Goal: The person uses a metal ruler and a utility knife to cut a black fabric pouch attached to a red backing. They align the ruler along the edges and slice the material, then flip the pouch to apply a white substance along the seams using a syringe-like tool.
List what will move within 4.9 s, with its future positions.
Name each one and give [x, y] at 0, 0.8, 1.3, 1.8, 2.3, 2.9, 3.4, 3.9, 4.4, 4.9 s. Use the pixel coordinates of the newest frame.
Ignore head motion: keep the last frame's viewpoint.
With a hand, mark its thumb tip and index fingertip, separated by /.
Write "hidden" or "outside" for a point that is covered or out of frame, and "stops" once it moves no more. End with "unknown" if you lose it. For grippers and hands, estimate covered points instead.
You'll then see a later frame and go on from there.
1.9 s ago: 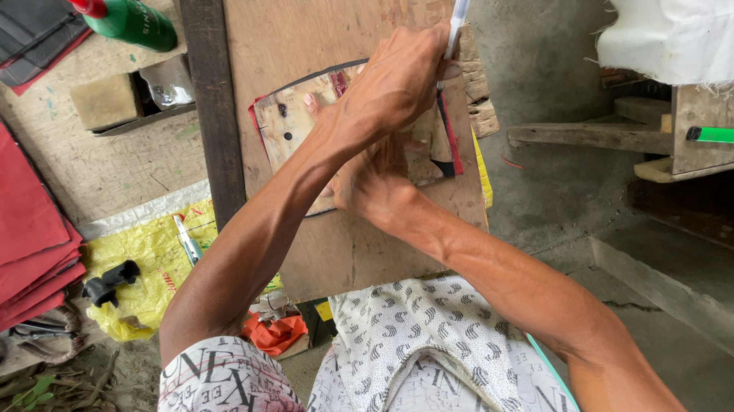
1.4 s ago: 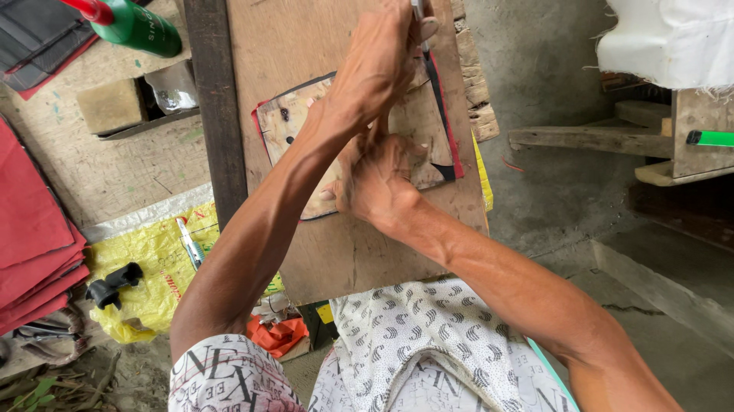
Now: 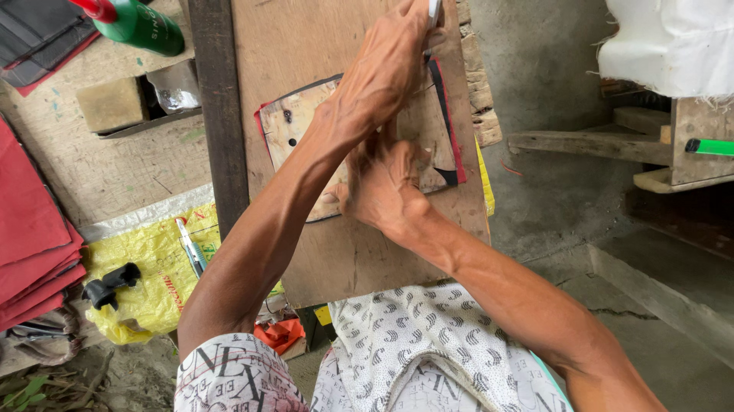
white ballpoint pen: [432, 16] [384, 24] [329, 38] [323, 63] [290, 72] [245, 83] [239, 85] [229, 123] [232, 119] [229, 139]
left hand: [417, 38]/[423, 19] [389, 49]/[393, 43] [343, 63]/[345, 61] [329, 78]/[327, 70] [300, 82]/[303, 79] [271, 89]/[270, 91] [255, 99]/[253, 100] [253, 120]/[246, 118] [264, 125]/[253, 126] [260, 144]/[253, 146]
right hand: [332, 193]/[354, 117] [333, 198]/[353, 107] [331, 200]/[344, 96] [341, 197]/[338, 96] [342, 193]/[319, 105] [341, 200]/[321, 108] [339, 200]/[321, 108] [347, 207]/[293, 116] [347, 204]/[292, 117] [349, 203]/[287, 119]

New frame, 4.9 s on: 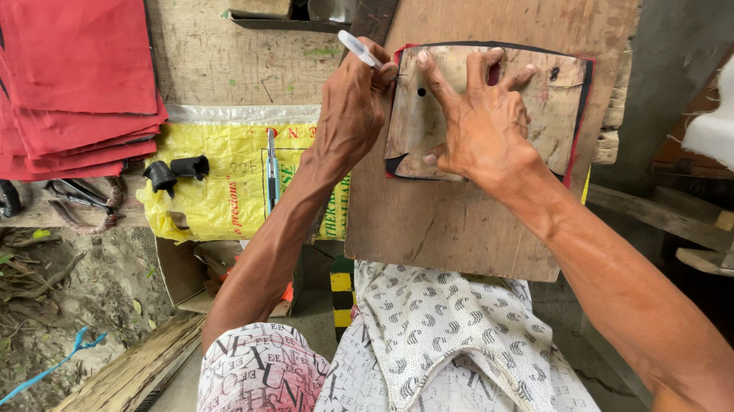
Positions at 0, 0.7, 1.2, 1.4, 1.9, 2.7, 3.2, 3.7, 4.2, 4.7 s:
white ballpoint pen: [364, 53] [369, 97] [358, 122] [366, 126] [399, 117] [368, 124] [401, 116] [366, 133] [392, 141] [431, 142]
left hand: [390, 70]/[384, 69] [394, 102]/[385, 98] [380, 144]/[378, 141] [384, 148]/[381, 144] [408, 140]/[404, 127] [386, 148]/[383, 142] [409, 136]/[403, 126] [389, 154]/[387, 148] [398, 163]/[399, 153] [399, 160]/[410, 151]
right hand: [434, 166]/[420, 59] [436, 165]/[423, 59] [428, 161]/[437, 69] [426, 162]/[442, 68] [426, 163]/[439, 69] [422, 164]/[440, 69] [425, 163]/[439, 69] [423, 159]/[441, 68] [426, 163]/[441, 73] [443, 162]/[443, 77]

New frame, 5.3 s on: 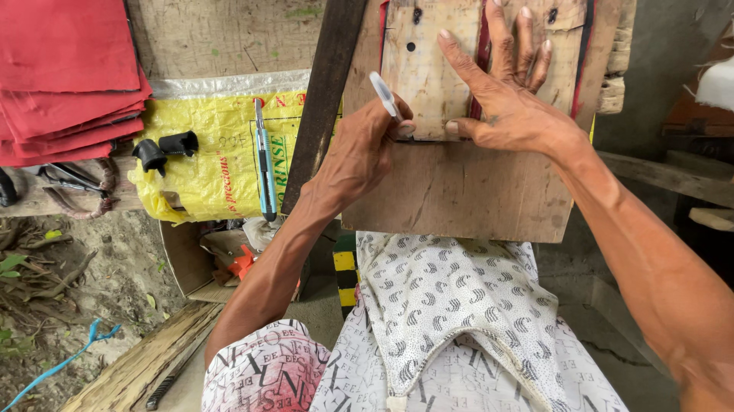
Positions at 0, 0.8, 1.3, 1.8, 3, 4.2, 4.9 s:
white ballpoint pen: [387, 98] [413, 121] [357, 114] [602, 94] [575, 19] [579, 18] outside
left hand: [401, 128]/[402, 119] [417, 141]/[431, 124] [452, 115]/[465, 103] [577, 106]/[593, 106] [588, 24]/[594, 28] [576, 16]/[585, 6] outside
right hand: [445, 133]/[439, 47] [498, 125]/[448, 63] [484, 115]/[440, 48] [444, 152]/[431, 93] [442, 120]/[451, 67] [437, 119]/[448, 69] [446, 125]/[443, 71]

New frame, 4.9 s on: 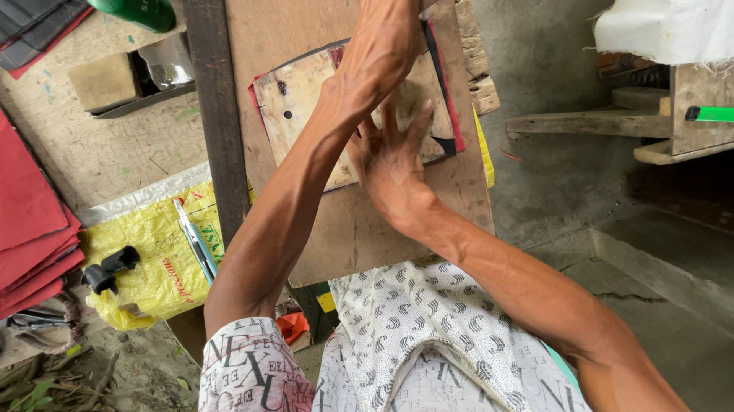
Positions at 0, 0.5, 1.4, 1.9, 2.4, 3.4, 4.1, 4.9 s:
white ballpoint pen: [422, 9] [314, 66] [146, 154] [149, 157] [184, 178] stops
beige pattern template with red stripe: [350, 114] [350, 114] [348, 107] [320, 58] outside stops
dark metal ruler: [218, 109] [218, 109] [218, 109] [218, 109] [218, 109] [233, 200] [291, 163] [284, 158]
left hand: [432, 9]/[426, 8] [429, 9]/[418, 19] [177, 172]/[167, 195] [173, 175]/[160, 196] [179, 239]/[169, 246] [276, 268]/[283, 261] [356, 293]/[362, 291] [350, 294]/[346, 283]
right hand: [368, 159]/[345, 114] [371, 157]/[348, 113] [401, 91]/[391, 34] unknown

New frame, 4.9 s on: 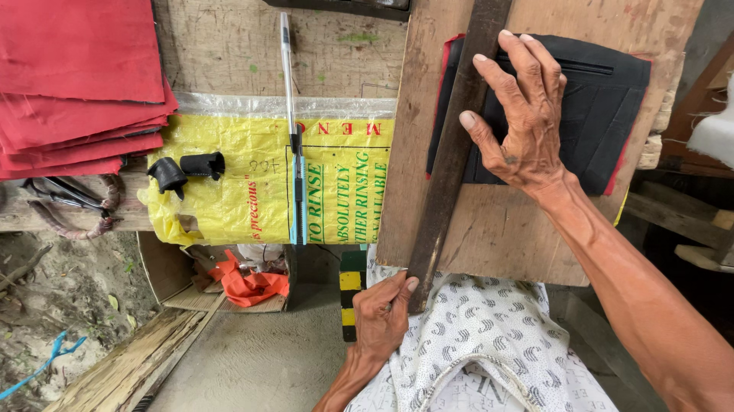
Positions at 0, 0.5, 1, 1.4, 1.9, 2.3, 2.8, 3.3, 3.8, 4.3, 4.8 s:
dark metal ruler: [461, 120] [452, 125] [452, 125] [452, 127] [450, 127] [448, 128] [450, 127] [452, 122] [447, 111] stops
light blue utility knife: [298, 189] [298, 189] [298, 189] [298, 189] [298, 189] [298, 189] [298, 189] [298, 189] [284, 179] [346, 86] [342, 43]
left hand: [414, 280]/[408, 267] [412, 275]/[415, 272] [412, 272]/[415, 273] [412, 274]/[413, 277] [413, 276]/[415, 274] [412, 274]/[415, 275] [413, 273]/[416, 274] [400, 276]/[396, 279] [304, 184]/[270, 167] [348, 62]/[364, 72] [344, 39]/[342, 39]
right hand: [461, 117]/[476, 65] [461, 117]/[472, 62] [461, 116]/[470, 60] [461, 117]/[465, 60] [460, 115]/[464, 59] [460, 116]/[465, 59] [460, 113]/[470, 59] [442, 171]/[461, 57] [435, 174]/[458, 58] stops

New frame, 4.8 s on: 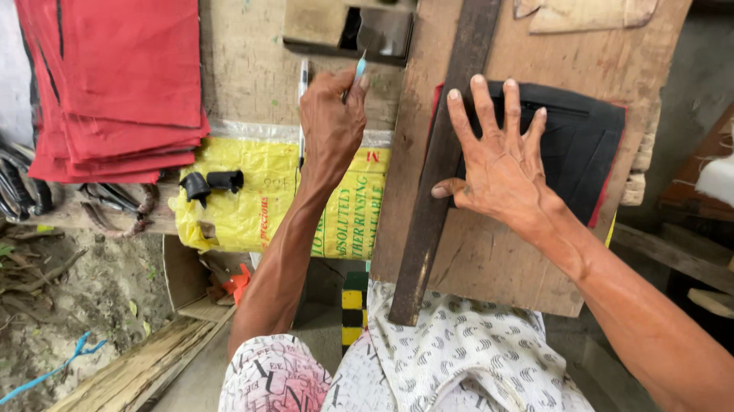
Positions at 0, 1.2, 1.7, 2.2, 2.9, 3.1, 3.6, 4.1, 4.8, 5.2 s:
light blue utility knife: [358, 82] [427, 128] [429, 124] [432, 124] [437, 114] [436, 118] [432, 146] [416, 223] [432, 119] [434, 120]
left hand: [360, 80]/[358, 79] [435, 125]/[440, 114] [440, 117]/[444, 119] [439, 117]/[433, 132] [443, 112]/[436, 126] [443, 115]/[438, 128] [434, 153]/[428, 163] [415, 228]/[414, 227] [435, 118]/[434, 121] [439, 117]/[438, 123]
right hand: [431, 199]/[454, 97] [452, 199]/[449, 97] [450, 197]/[450, 96] [450, 200]/[450, 96] [443, 199]/[452, 95] [442, 198]/[454, 93] [450, 197]/[454, 93] [439, 195]/[455, 93] [451, 197]/[452, 95] [445, 198]/[452, 96]

